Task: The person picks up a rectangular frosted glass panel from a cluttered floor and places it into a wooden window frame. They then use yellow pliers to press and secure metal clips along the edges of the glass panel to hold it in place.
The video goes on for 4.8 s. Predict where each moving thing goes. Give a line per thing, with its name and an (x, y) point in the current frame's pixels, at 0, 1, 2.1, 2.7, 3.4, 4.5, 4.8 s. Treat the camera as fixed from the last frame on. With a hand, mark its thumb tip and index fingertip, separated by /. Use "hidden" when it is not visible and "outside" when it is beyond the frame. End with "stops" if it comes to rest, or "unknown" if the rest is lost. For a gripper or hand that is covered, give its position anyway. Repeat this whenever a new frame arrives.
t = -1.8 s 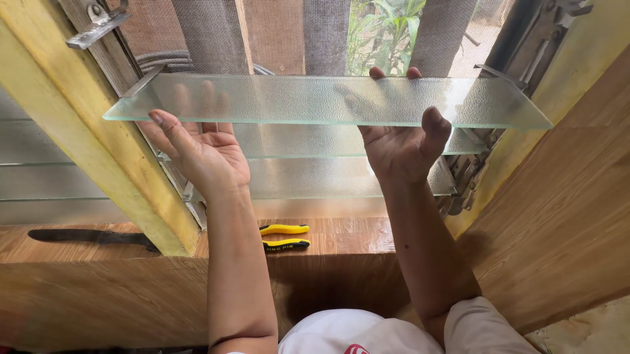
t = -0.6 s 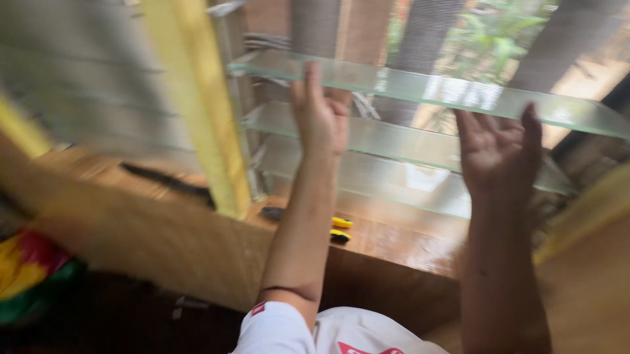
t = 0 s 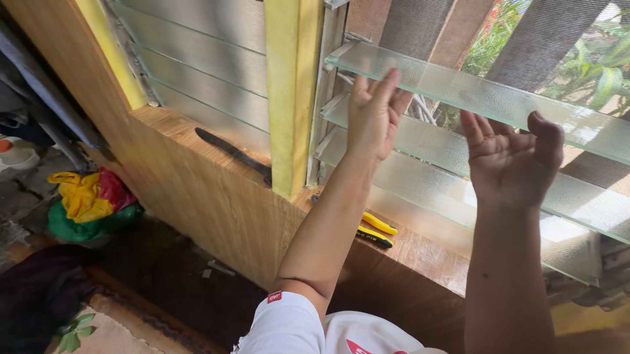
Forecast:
frosted glass panel: (472, 95) (495, 84) stops
yellow-handled pliers: (368, 227) (368, 227) (351, 215) (362, 217) (378, 227) (370, 218) (372, 215)
left hand: (392, 74)/(372, 64) (346, 140)/(343, 119) (347, 81)/(343, 71) (390, 104)/(380, 90) (412, 135)/(404, 124) (378, 150)/(372, 132) (357, 228)/(345, 211)
right hand: (541, 118)/(526, 107) (556, 118)/(512, 106) (357, 237)/(360, 211) (369, 241)/(370, 223) (376, 243)/(376, 225) (381, 235)/(385, 227) (385, 236)/(375, 231)

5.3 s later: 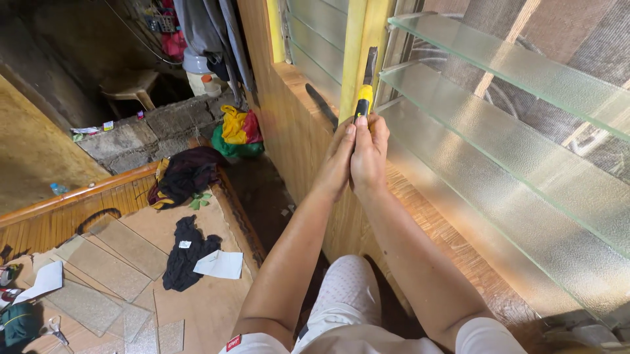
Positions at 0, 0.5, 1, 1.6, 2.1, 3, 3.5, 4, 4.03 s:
frosted glass panel: (517, 67) (517, 67) (517, 67) (518, 57) stops
yellow-handled pliers: (365, 96) (361, 87) (351, 71) (356, 54) (358, 50) (355, 44) stops
left hand: (349, 126)/(363, 114) (349, 108)/(360, 94) (343, 79)/(350, 78) (353, 63)/(351, 58) (343, 58)/(347, 52) (345, 52)/(349, 46) (344, 49)/(358, 41) (343, 43)/(372, 34) (343, 42)/(371, 34)
right hand: (363, 121)/(357, 125) (364, 96)/(356, 101) (345, 96)/(347, 84) (460, 22)/(450, 24) (456, 25)/(446, 26) (454, 29)/(443, 31) (457, 27)/(446, 26) (457, 32)/(447, 32) (457, 32)/(446, 33)

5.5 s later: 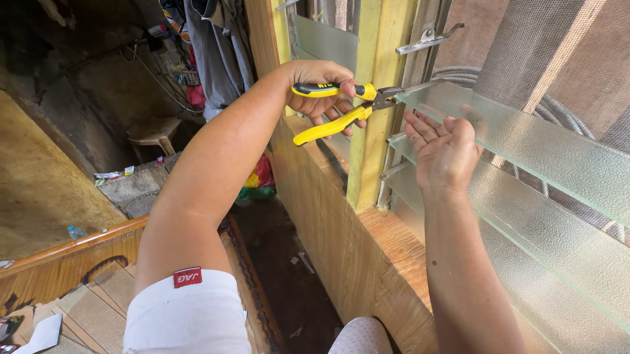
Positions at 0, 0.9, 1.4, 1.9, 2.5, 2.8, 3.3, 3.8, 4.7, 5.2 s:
frosted glass panel: (520, 138) (525, 142) (522, 139) (521, 139) (525, 141) (525, 143) (533, 145) (538, 147) (523, 138) (510, 135)
yellow-handled pliers: (349, 103) (354, 85) (352, 102) (353, 108) (352, 106) (351, 107) (351, 108) (349, 108) (347, 128) (357, 153)
left hand: (351, 93)/(368, 109) (371, 78)/(367, 94) (358, 94)/(366, 111) (361, 105)/(366, 110) (368, 101)/(369, 112) (369, 104)/(368, 112) (374, 108)/(358, 122) (365, 119)/(357, 124) (355, 133)/(360, 135) (368, 148)/(375, 154)

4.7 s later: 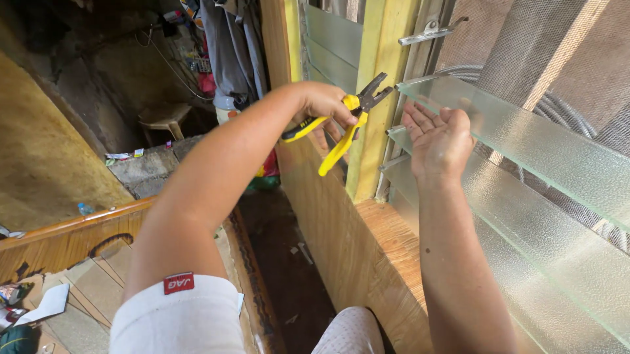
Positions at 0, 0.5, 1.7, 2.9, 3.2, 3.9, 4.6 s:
yellow-handled pliers: (346, 117) (355, 142) (359, 150) (351, 129) (356, 131) (351, 112) (350, 112)
left hand: (354, 122)/(360, 125) (366, 138)/(373, 144) (369, 170)/(377, 166) (357, 132)/(364, 130) (360, 120)/(368, 131) (363, 100)/(360, 113) (361, 99)/(356, 113)
right hand: (453, 110)/(437, 108) (450, 109)/(440, 110) (364, 172)/(372, 152) (464, 112)/(456, 108) (465, 114)/(456, 110) stops

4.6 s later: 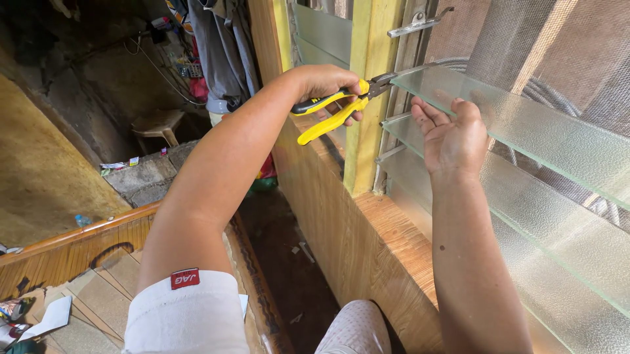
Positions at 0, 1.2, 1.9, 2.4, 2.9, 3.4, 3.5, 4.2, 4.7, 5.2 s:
yellow-handled pliers: (346, 103) (350, 95) (350, 95) (351, 95) (350, 91) (351, 100) (351, 101) (358, 103) stops
left hand: (357, 90)/(352, 104) (366, 82)/(365, 102) (367, 85)/(364, 102) (366, 86)/(366, 102) (368, 86)/(364, 98) (366, 91)/(362, 104) (364, 92)/(365, 104) (372, 91)/(373, 105) stops

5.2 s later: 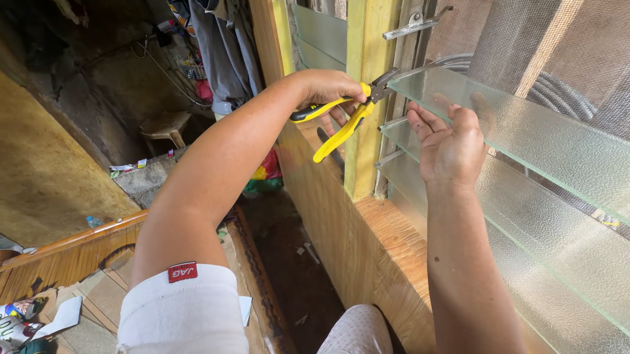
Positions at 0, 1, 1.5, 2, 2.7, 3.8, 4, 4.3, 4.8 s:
frosted glass panel: (512, 128) (516, 130) (523, 139) (520, 139) (527, 140) (534, 140) (526, 133) stops
yellow-handled pliers: (351, 108) (346, 100) (347, 95) (345, 93) (346, 93) (348, 99) (352, 100) (360, 116) (351, 105)
left hand: (362, 98)/(366, 110) (367, 93)/(360, 109) (370, 88)/(361, 105) (369, 95)/(363, 101) (369, 103)/(364, 109) (372, 107)/(367, 114) (378, 100)/(370, 110) (385, 94)/(381, 110) (368, 91)/(364, 108)

